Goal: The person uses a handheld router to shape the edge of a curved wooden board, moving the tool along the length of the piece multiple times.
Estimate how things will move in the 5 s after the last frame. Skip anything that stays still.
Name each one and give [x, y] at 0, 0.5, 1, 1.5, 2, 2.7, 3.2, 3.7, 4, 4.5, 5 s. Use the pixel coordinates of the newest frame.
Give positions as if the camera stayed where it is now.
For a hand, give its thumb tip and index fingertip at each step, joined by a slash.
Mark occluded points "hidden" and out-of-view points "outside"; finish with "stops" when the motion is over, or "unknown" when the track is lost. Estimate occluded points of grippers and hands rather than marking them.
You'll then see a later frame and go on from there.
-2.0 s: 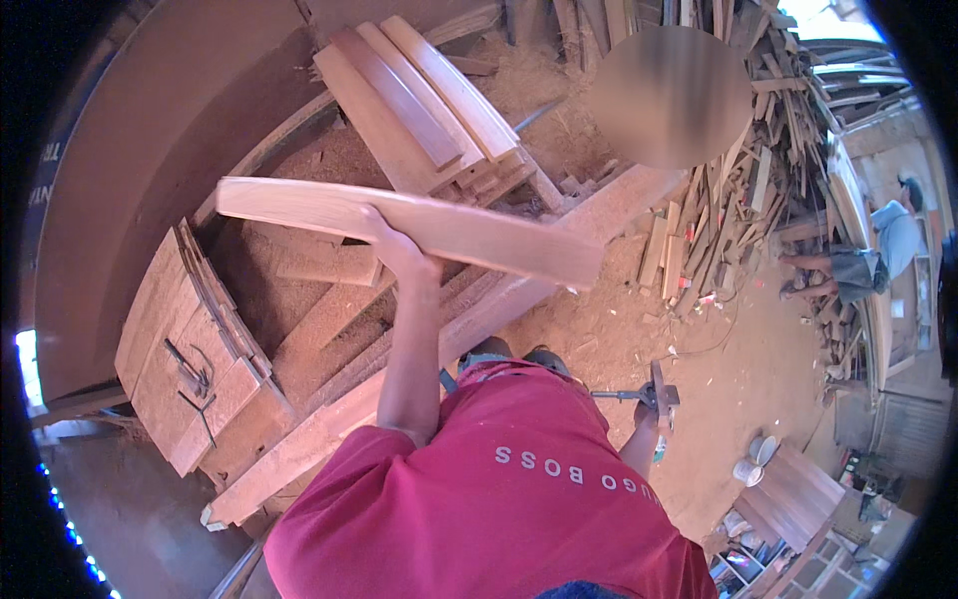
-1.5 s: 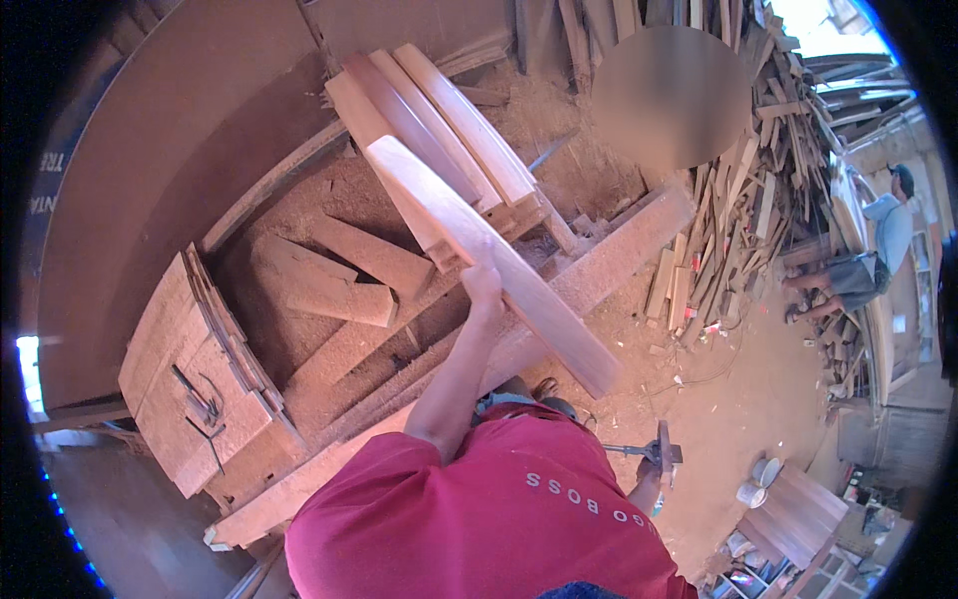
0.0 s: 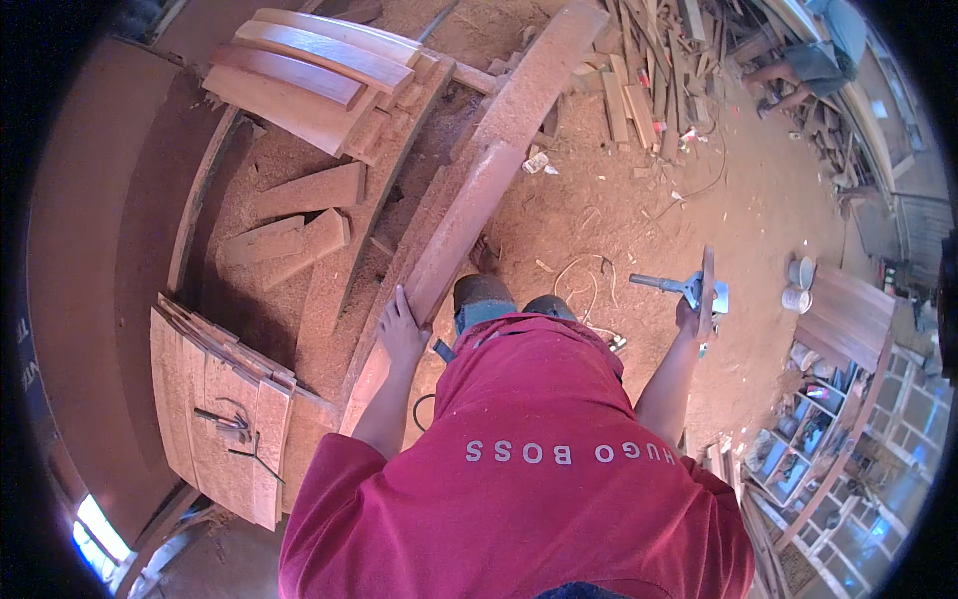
curved wooden board: [445, 250] [429, 266] [439, 273] [416, 310] [423, 325] [425, 328] [419, 329] [419, 321] stops
teal handheld router with guide fence: [707, 299] [695, 421] [679, 475] [467, 403] [419, 396] [414, 430] [425, 404] [436, 361] [447, 340] [456, 308] [467, 278]
left hand: [427, 331]/[393, 290] [419, 331]/[391, 293] [407, 325]/[386, 302] [397, 312]/[400, 296] [416, 316]/[413, 290] [409, 329]/[409, 307] [404, 329]/[407, 307] [406, 328]/[407, 307] [406, 329]/[407, 308] [411, 334]/[407, 310] [412, 335]/[406, 311]
right hand: [693, 272]/[703, 256] [709, 441]/[716, 387] [689, 482]/[686, 452] [439, 400]/[469, 395] [385, 399]/[428, 390] [401, 421]/[415, 406] [400, 395]/[418, 381] [407, 352]/[437, 352] [413, 334]/[441, 332] [418, 304]/[468, 302] [428, 278]/[481, 272]

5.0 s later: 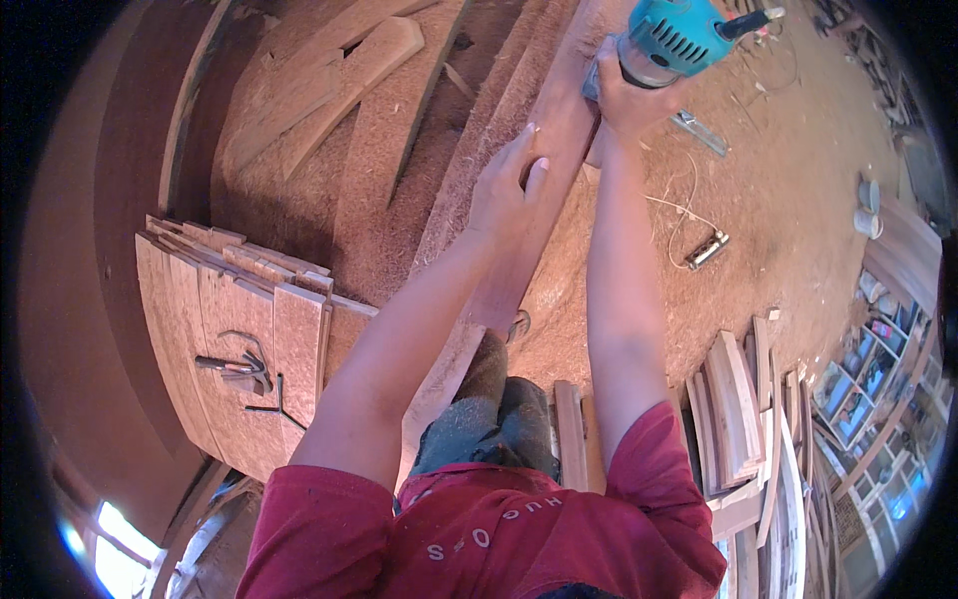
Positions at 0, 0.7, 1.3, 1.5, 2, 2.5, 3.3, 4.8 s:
curved wooden board: [557, 138] [561, 123] [569, 108] [570, 106] [578, 94] [552, 150] [544, 180] [552, 166]
teal handheld router with guide fence: [663, 45] outside outside outside outside [656, 82] [564, 329] [576, 286]
left hand: [543, 164]/[529, 129] [541, 172]/[525, 137] [542, 181]/[528, 139] [543, 182]/[529, 140] [545, 182]/[530, 139] [532, 164]/[528, 132] [535, 152]/[534, 120] [526, 146]/[528, 117]
right hand: [596, 43]/[681, 42] outside outside outside outside [584, 83]/[665, 74] [508, 282]/[554, 262] [514, 255]/[547, 230]

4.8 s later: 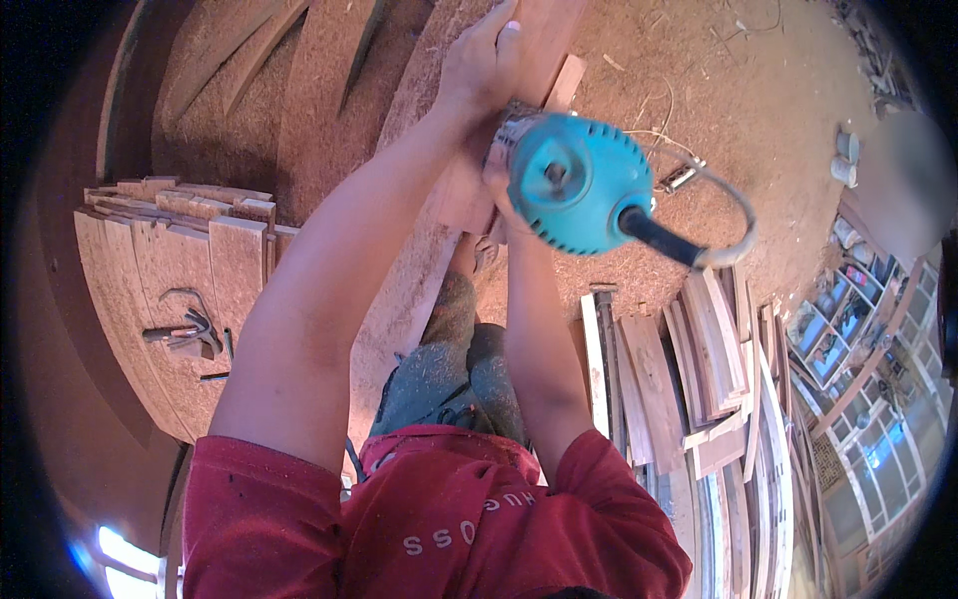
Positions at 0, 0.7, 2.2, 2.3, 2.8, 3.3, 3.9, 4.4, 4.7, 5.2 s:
curved wooden board: [537, 45] [536, 41] [537, 58] [536, 50] [536, 46] [533, 40] [531, 20] [534, 21] [538, 14] outside
teal handheld router with guide fence: [569, 180] outside [519, 304] [527, 289] [583, 171] [613, 86] [621, 34] outside outside outside
left hand: [509, 19]/outside [518, 30]/[515, 3] [516, 22]/outside [517, 22]/outside [512, 23]/outside [516, 30]/[513, 4] [512, 39]/[505, 9] [512, 44]/[504, 15] [511, 49]/[502, 18] [512, 56]/[502, 21]
right hand: [492, 146]/[531, 117] outside [474, 260]/[541, 229] [483, 243]/[550, 210] [498, 143]/[548, 111] [525, 65]/[580, 49] [506, 44]/[585, 6] outside outside outside

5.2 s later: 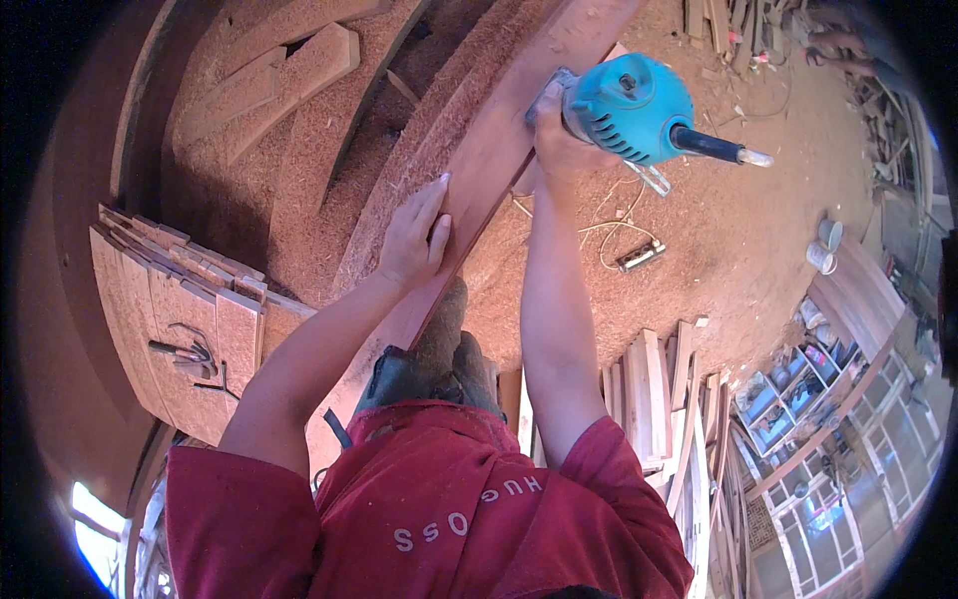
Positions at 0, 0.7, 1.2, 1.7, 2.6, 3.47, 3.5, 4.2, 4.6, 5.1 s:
curved wooden board: [488, 157] [495, 157] [496, 156] [496, 155] [510, 156] [501, 147] [501, 147] [502, 114] [505, 123] [516, 128]
teal handheld router with guide fence: [617, 108] [663, 59] [683, 38] [690, 19] outside outside outside [649, 261] [558, 249] [536, 232]
left hand: [445, 218]/[443, 182] [448, 223]/[445, 184] [448, 223]/[446, 182] [449, 226]/[445, 186] [452, 230]/[448, 191] [448, 233]/[442, 194] [449, 232]/[442, 193] outside outside outside
right hand: [541, 85]/[621, 84] [583, 35]/[686, 56] [610, 13]/[706, 42] outside/[712, 22] outside/[732, 5] outside outside [612, 242]/[647, 243] [564, 236]/[577, 207] [505, 188]/[597, 180]

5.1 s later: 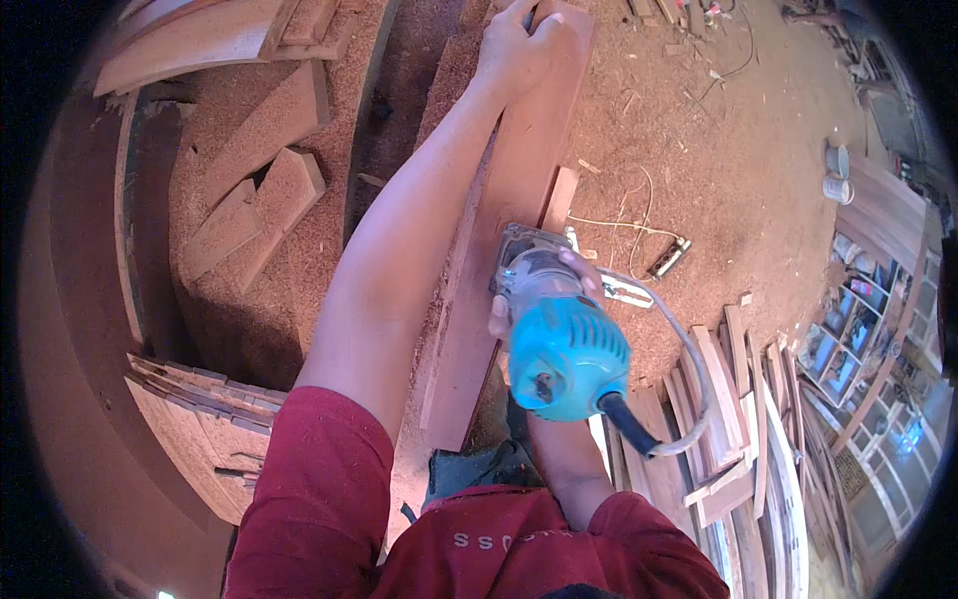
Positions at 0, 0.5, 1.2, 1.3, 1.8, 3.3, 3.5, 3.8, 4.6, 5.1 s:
curved wooden board: [507, 202] [512, 190] [504, 181] [527, 190] [476, 270] [472, 301] [481, 284] [496, 293] [494, 305] [494, 302]
teal handheld router with guide fence: [557, 329] [642, 149] [719, 59] [732, 187] [631, 419] [579, 459] [530, 447] [515, 452] [525, 458] [545, 413]
left hand: [553, 14]/outside [542, 10]/outside [507, 26]/outside [514, 139]/[488, 93] [495, 326]/[472, 279] [491, 281]/[446, 233] [485, 221]/[470, 179] [496, 235]/[476, 190] [495, 246]/[479, 202] [491, 237]/[479, 195]
right hand: [512, 293]/[606, 250] [552, 123]/[622, 104] [675, 28]/[710, 49] [713, 164]/[714, 166] [657, 418]/[642, 403] [532, 456]/[567, 433] [466, 444]/[510, 421] [458, 444]/[529, 439] [460, 432]/[519, 407] [478, 385]/[533, 387]

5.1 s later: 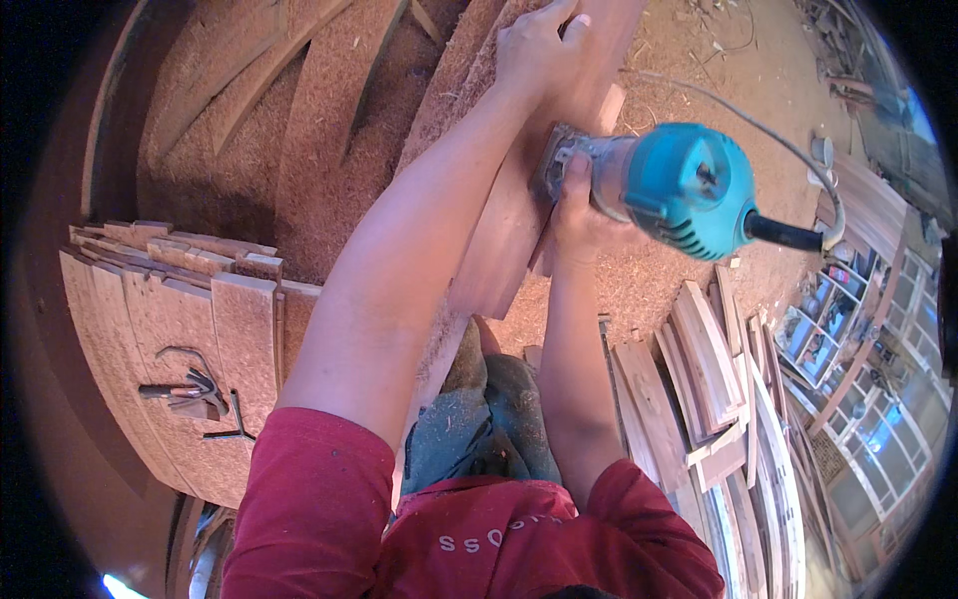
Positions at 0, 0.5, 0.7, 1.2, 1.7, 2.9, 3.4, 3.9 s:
teal handheld router with guide fence: [662, 184] [689, 102] [698, 82] [709, 26] outside [535, 387] [625, 232] [680, 86]
right hand: [569, 150]/[646, 148] [603, 73]/[677, 81] [610, 56]/[689, 68] [628, 4]/[718, 18] outside/[730, 2] [473, 362]/[543, 330] [531, 199]/[594, 183] [615, 44]/[684, 52]

